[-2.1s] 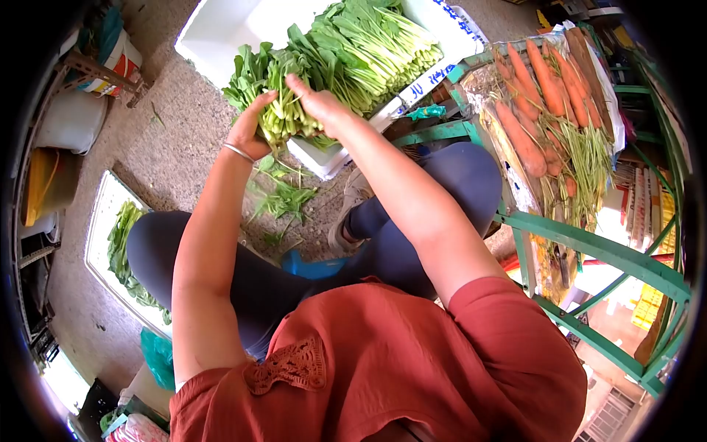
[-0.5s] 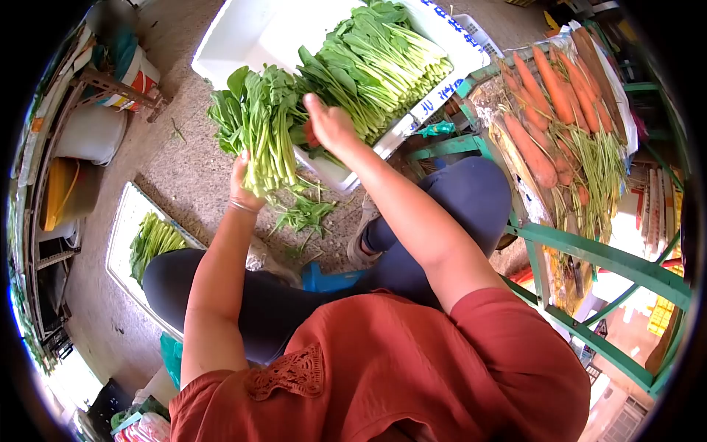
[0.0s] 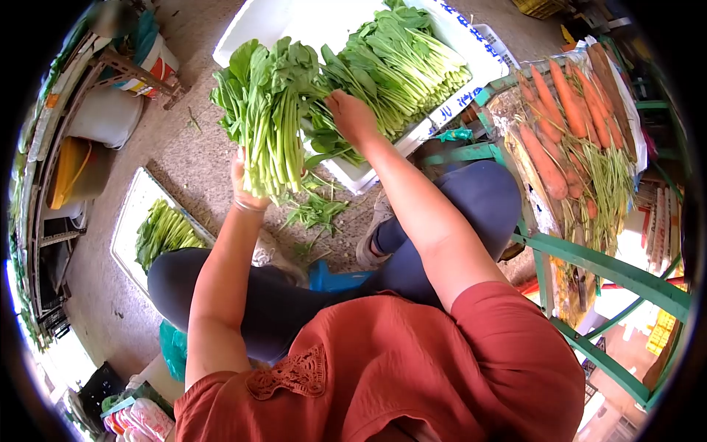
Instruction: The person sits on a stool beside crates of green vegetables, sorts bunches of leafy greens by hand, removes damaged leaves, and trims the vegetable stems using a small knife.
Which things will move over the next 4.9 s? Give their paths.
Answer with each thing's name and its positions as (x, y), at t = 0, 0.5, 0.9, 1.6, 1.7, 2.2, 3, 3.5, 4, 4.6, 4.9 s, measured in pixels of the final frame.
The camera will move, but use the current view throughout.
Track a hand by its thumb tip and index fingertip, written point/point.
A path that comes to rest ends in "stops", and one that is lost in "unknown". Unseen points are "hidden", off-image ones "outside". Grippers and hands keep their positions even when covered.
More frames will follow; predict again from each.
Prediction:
bunch of leafy greens: (268, 113) (204, 128) (144, 147) (228, 175) (227, 180) (240, 171) (166, 168) (138, 208) (142, 205) (128, 195) (117, 198)
left hand: (234, 150)/(273, 122) (211, 176)/(232, 145) (170, 200)/(163, 165) (205, 185)/(213, 179) (206, 188)/(213, 182) (214, 185)/(222, 181) (189, 185)/(199, 167) (144, 223)/(155, 194) (145, 218)/(160, 191) (131, 206)/(153, 171) (119, 215)/(146, 171)
right hand: (328, 101)/(332, 106) (252, 107)/(255, 131) (171, 193)/(160, 166) (264, 188)/(258, 177) (257, 188)/(252, 178) (253, 179)/(251, 166) (156, 187)/(175, 170) (195, 165)/(199, 166) (163, 176)/(165, 178) (153, 134)/(156, 136) (123, 75)/(133, 69)

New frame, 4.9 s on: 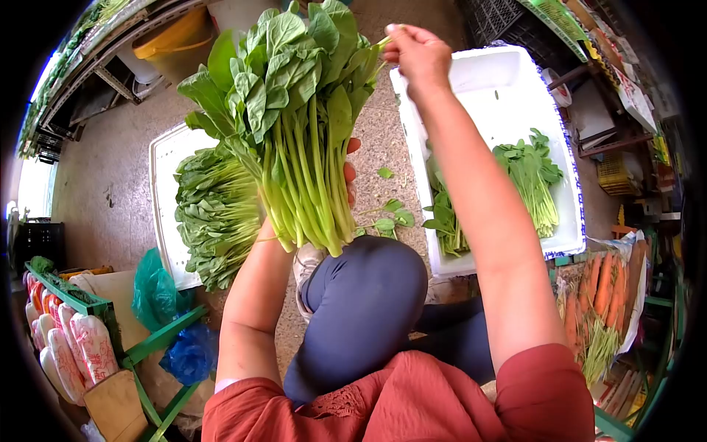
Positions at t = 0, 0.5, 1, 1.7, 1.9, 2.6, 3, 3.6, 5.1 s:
bunch of leafy greens: (293, 124) (295, 134) (306, 152) (414, 177) (429, 192) (334, 257) (294, 242) (350, 291) (347, 285)
left hand: (285, 144)/(347, 135) (285, 174)/(331, 128) (347, 180)/(372, 139) (469, 264)/(462, 230) (471, 292)/(455, 236) (382, 313)/(369, 278) (404, 408)/(451, 347) (341, 326)/(352, 226) (342, 316)/(340, 238)
right hand: (387, 27)/(391, 31) (470, 6)/outside (390, 214)/(410, 158) (445, 276)/(453, 209) (448, 289)/(459, 225) (414, 287)/(411, 219) (391, 286)/(378, 226) (509, 250)/(487, 204) (444, 266)/(424, 237)

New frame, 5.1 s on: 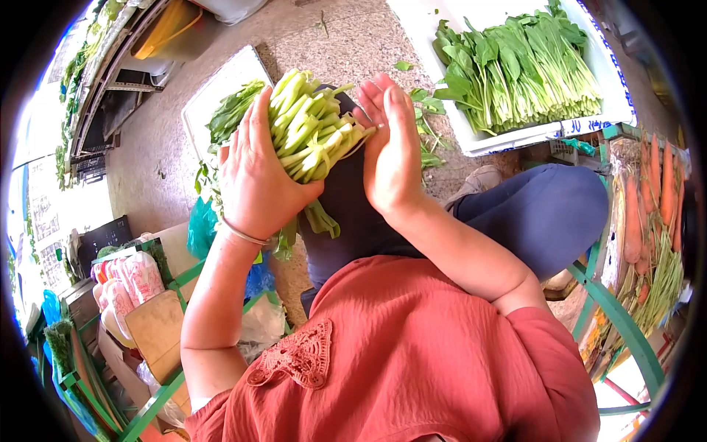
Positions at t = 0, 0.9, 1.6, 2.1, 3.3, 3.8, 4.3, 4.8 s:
bunch of leafy greens: (296, 135) (297, 142) (297, 139) (300, 136) (305, 147) (315, 147) (315, 158) (292, 161)
left hand: (310, 175)/(266, 89) (318, 175)/(266, 92) (318, 174)/(272, 92) (321, 176)/(271, 87) (337, 190)/(271, 96) (338, 184)/(291, 100) (336, 193)/(288, 110) (301, 190)/(281, 110)
right hand: (394, 91)/(379, 76) (335, 162)/(375, 135) (374, 130)/(374, 131) (355, 139)/(365, 120) (344, 65)/(321, 24) (360, 33)/(307, 12) (318, 82)/(280, 48) (326, 106)/(324, 102)

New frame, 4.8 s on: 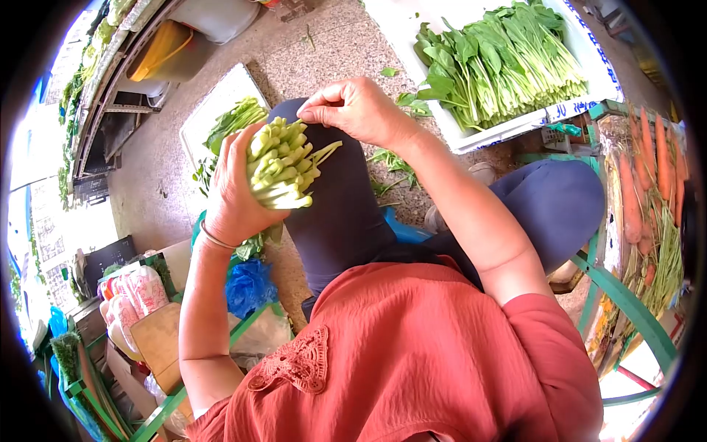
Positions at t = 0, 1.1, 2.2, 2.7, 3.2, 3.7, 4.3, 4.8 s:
bunch of leafy greens: (276, 168) (266, 166) (276, 162) (279, 165) (283, 166) (282, 158) (275, 162) (253, 174)
small green-handled knife: (563, 128) (563, 128) (563, 128) (563, 128) (563, 128) (563, 128) (528, 126) (476, 126)
left hand: (287, 196)/(262, 121) (288, 193)/(249, 118) (299, 191)/(258, 109) (304, 190)/(257, 109) (314, 192)/(259, 113) (301, 184)/(259, 119) (290, 191)/(250, 118) (277, 196)/(227, 133)
right hand: (305, 115)/(305, 112) (348, 203)/(348, 193) (312, 181)/(308, 167) (321, 179)/(325, 160) (311, 180)/(326, 170) (280, 147)/(293, 78) (548, 139)/(552, 133) (455, 114)/(445, 87)

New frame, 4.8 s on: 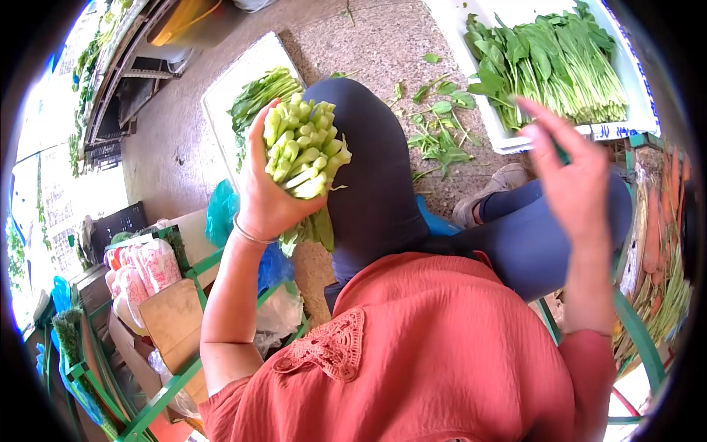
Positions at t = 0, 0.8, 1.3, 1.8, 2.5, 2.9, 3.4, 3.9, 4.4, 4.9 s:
bunch of leafy greens: (303, 152) (292, 159) (298, 147) (303, 145) (314, 130) (314, 132) (314, 127) (330, 122) (327, 120) (331, 114)
small green-handled knife: (552, 144) (374, 129) (343, 156) (358, 138) (364, 108) (355, 113) (352, 99) (382, 81) (351, 85) (361, 60)
left hand: (327, 179)/(276, 102) (325, 182)/(264, 112) (327, 177)/(274, 102) (328, 176)/(276, 99) (338, 159)/(291, 83) (340, 161)/(294, 83) (337, 158)/(293, 81) (345, 157)/(312, 75) (350, 151)/(316, 73) (351, 146)/(321, 71)
right hand: (535, 127)/(526, 96) (366, 155)/(365, 117) (348, 174)/(342, 129) (352, 158)/(348, 104) (364, 123)/(355, 96) (360, 126)/(363, 89) (351, 110)/(345, 86) (384, 93)/(378, 77) (358, 101)/(342, 69) (368, 68)/(353, 55)

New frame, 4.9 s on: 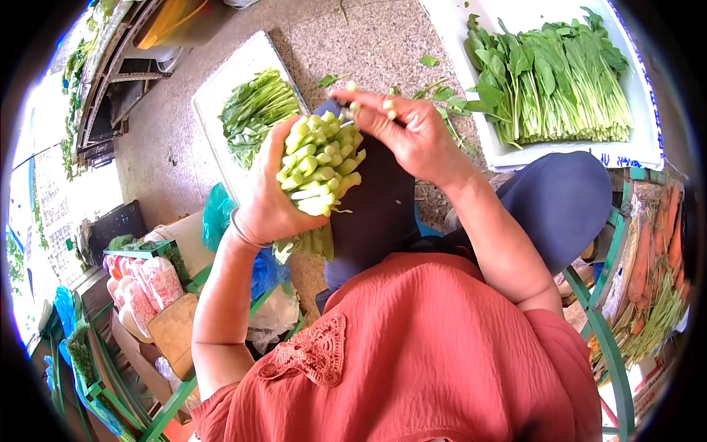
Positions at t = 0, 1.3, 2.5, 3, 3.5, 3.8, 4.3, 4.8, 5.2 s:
bunch of leafy greens: (318, 164) (327, 162) (339, 160) (340, 165) (326, 164) (329, 161) (323, 163) stops
small green-handled knife: (348, 113) (361, 114) (370, 173) (422, 136) (363, 159) (398, 121) (350, 133) (354, 126) (344, 126)
left hand: (339, 193)/(307, 117) (331, 191)/(308, 117) (357, 190)/(321, 110) (352, 196)/(311, 120) (346, 196)/(303, 120) (342, 189)/(302, 112) (336, 192)/(299, 114) (342, 193)/(301, 116) (341, 191)/(305, 113)
right hand: (357, 114)/(341, 96) (364, 121)/(346, 97) (373, 186)/(364, 140) (416, 151)/(415, 112) (368, 174)/(352, 143) (399, 132)/(393, 97) (357, 145)/(342, 113) (365, 137)/(352, 99) (349, 138)/(332, 115)

